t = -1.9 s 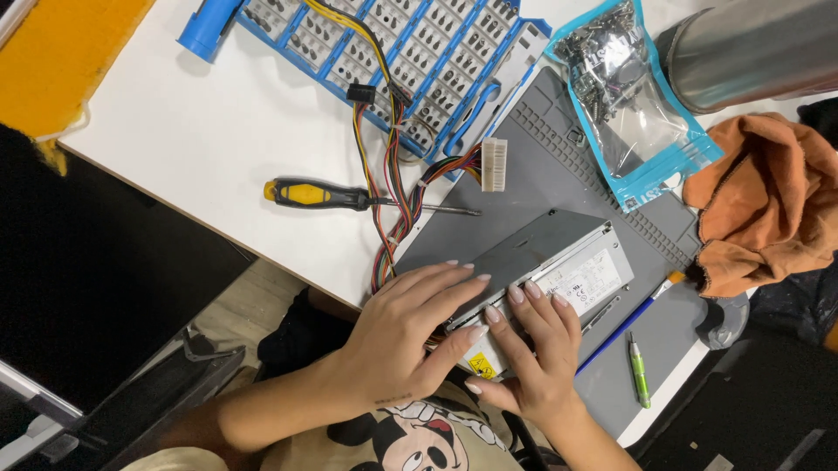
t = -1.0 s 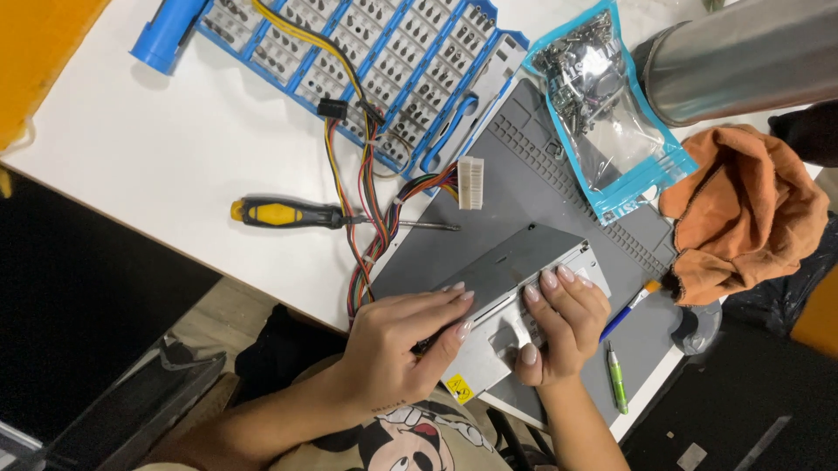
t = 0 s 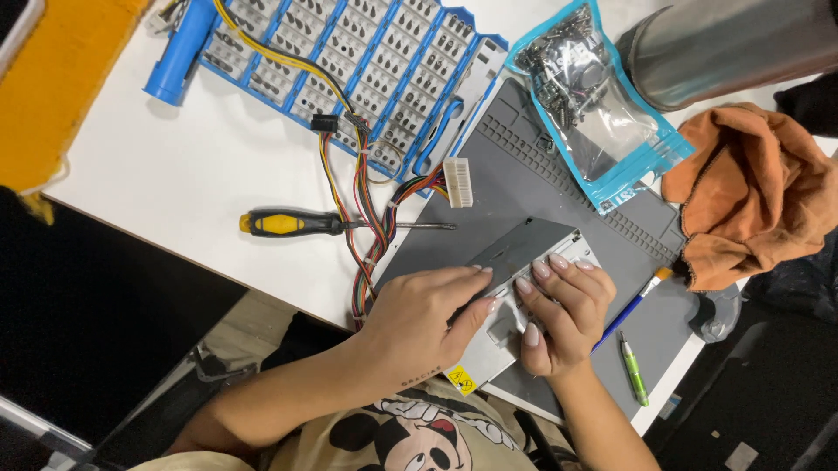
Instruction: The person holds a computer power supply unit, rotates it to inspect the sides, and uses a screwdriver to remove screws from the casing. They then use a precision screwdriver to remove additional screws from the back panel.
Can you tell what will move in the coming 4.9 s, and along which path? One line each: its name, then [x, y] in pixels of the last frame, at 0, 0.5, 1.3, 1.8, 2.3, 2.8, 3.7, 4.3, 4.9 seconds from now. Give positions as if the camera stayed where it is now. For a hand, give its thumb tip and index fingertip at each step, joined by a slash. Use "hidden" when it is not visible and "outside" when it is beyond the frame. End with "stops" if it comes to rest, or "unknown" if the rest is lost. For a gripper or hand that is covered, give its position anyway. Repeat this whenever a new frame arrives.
gray metal power supply unit: [513, 298] [537, 315] [520, 326] [535, 345] [527, 343] [520, 340] [540, 346] [542, 377] [516, 380]
left hand: [489, 301]/[491, 274] [497, 304]/[509, 287] [509, 320]/[512, 300] [460, 366]/[485, 323] [432, 361]/[452, 336] [425, 344]/[437, 351] [561, 364]/[531, 260] [493, 465]/[574, 369] outside/[588, 403]
right hand: [539, 331]/[523, 287] [467, 366]/[506, 298] [541, 286]/[561, 262] [426, 417]/[472, 335] [444, 397]/[473, 351] [443, 395]/[469, 354] [502, 429]/[536, 396] [488, 419]/[508, 367] [514, 408]/[546, 354]

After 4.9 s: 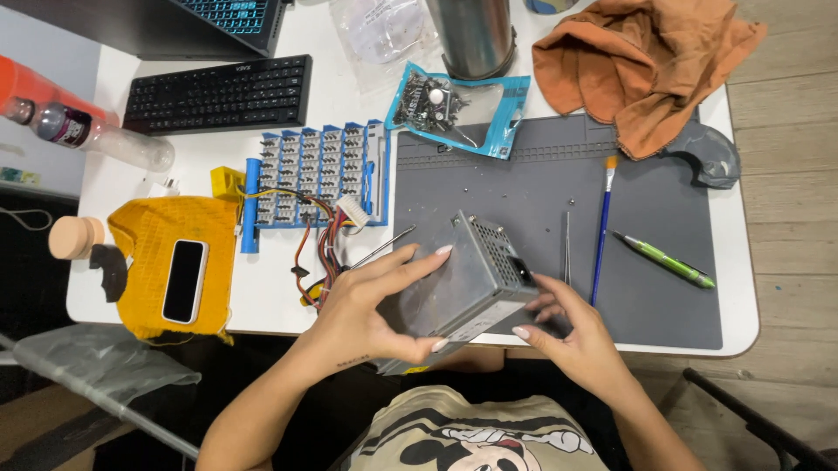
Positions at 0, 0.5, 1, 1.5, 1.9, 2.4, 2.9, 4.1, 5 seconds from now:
gray metal power supply unit: [461, 290] [470, 280] [480, 283] [476, 286] [480, 290] [472, 292] [479, 295] [473, 302] [470, 293]
metal tweezers: [567, 251] [567, 251] [567, 251] [567, 251] [567, 251] [567, 251] [567, 251] [567, 251] [576, 268]
left hand: [434, 349]/[443, 256] [472, 303]/[462, 231] [467, 331]/[468, 231] [454, 340]/[455, 255] [449, 349]/[452, 266] [448, 349]/[448, 266] [464, 345]/[453, 274] [453, 350]/[446, 287] [463, 323]/[468, 265]
right hand: [521, 331]/[533, 277] [475, 313]/[502, 255] [455, 325]/[475, 270] [459, 341]/[471, 282] [463, 345]/[471, 295] [460, 342]/[469, 293] [472, 351]/[478, 292] [509, 315]/[507, 279] [575, 282]/[585, 282]

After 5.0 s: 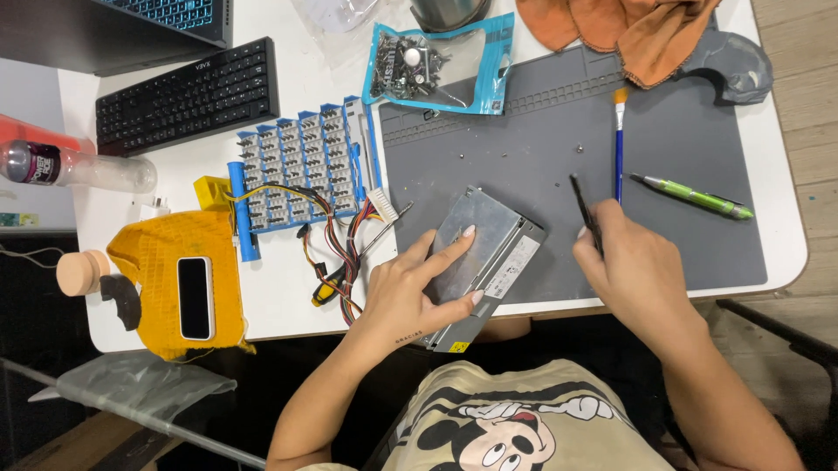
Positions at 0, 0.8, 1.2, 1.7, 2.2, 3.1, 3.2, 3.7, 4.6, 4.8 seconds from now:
gray metal power supply unit: [477, 266] [488, 263] [487, 260] [485, 260] [476, 246] [477, 251] [475, 258] [473, 268] [480, 293] [461, 280]
metal tweezers: [588, 220] [536, 296] [588, 267] [580, 203] [570, 196] [537, 224] stops
left hand: [474, 299]/[470, 236] [496, 299]/[485, 239] [497, 297]/[484, 236] [507, 304]/[492, 243] [499, 287]/[485, 232] [505, 302]/[476, 237] [499, 326]/[459, 245] [464, 337]/[438, 257] [409, 354]/[446, 258] [397, 353]/[430, 262]
right hand: [589, 235]/[600, 232] [545, 316]/[527, 329] [563, 292]/[568, 316] [602, 251]/[586, 209] [590, 232]/[589, 205] [608, 220]/[633, 206] [581, 243]/[598, 228] [518, 269]/[524, 207] [535, 315]/[555, 190] [512, 308]/[523, 192]

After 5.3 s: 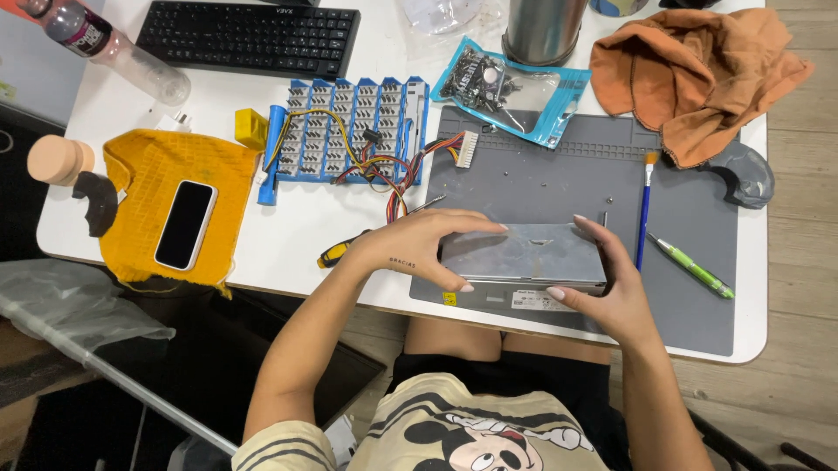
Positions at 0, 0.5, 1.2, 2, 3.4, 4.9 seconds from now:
left hand: [470, 293]/[509, 230] [479, 303]/[436, 258] [505, 291]/[489, 243] [515, 291]/[508, 244] [514, 288]/[512, 252] [446, 276]/[448, 220]
right hand: [547, 297]/[579, 222] [550, 272]/[560, 223] [540, 262]/[576, 223] [540, 305]/[569, 266] [542, 305]/[576, 253] [563, 304]/[601, 251]

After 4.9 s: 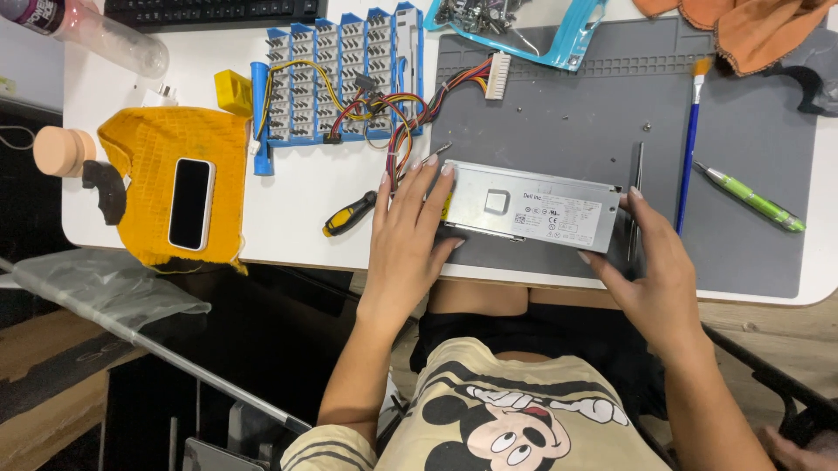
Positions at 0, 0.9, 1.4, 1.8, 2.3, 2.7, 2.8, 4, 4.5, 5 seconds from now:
gray metal power supply unit: [530, 207] [520, 210] [517, 204] [520, 194] [512, 199] stops
green precision screwdriver: [750, 198] [750, 198] [750, 198] [744, 194] [646, 266] [640, 262] [636, 265] [622, 273] [621, 242] [631, 229]
left hand: [456, 236]/[451, 175] [451, 262]/[440, 201] [554, 250]/[579, 180] [557, 246]/[579, 173] [574, 247]/[579, 164] [574, 240]/[581, 171] [574, 241]/[574, 168] [570, 233]/[574, 187] [572, 239]/[569, 172] [567, 236]/[558, 157]
right hand: [591, 255]/[634, 192] [575, 235]/[607, 172] [683, 221]/[695, 219] [710, 206]/[752, 193] [630, 264]/[641, 247] [625, 258]/[633, 239] [625, 259]/[633, 241] [613, 269]/[623, 248] [625, 242]/[625, 289] [624, 233]/[645, 265]

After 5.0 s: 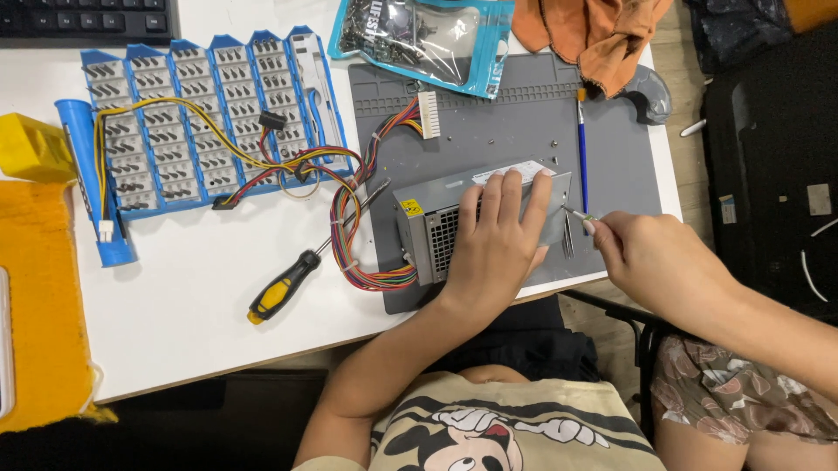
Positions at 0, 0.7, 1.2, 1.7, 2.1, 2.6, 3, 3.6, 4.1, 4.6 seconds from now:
green precision screwdriver: [594, 226] [593, 218] [588, 215] [603, 208] [584, 208] [590, 208] [597, 216] [599, 221] [583, 209] [606, 218]
right hand: [595, 231]/[613, 254] [585, 224]/[624, 258] [582, 208]/[597, 264] [587, 223]/[636, 218] [631, 215]/[611, 206] [645, 217]/[630, 231] [600, 220]/[630, 249] [607, 217]/[601, 256] [643, 241]/[620, 239] [600, 232]/[640, 229]

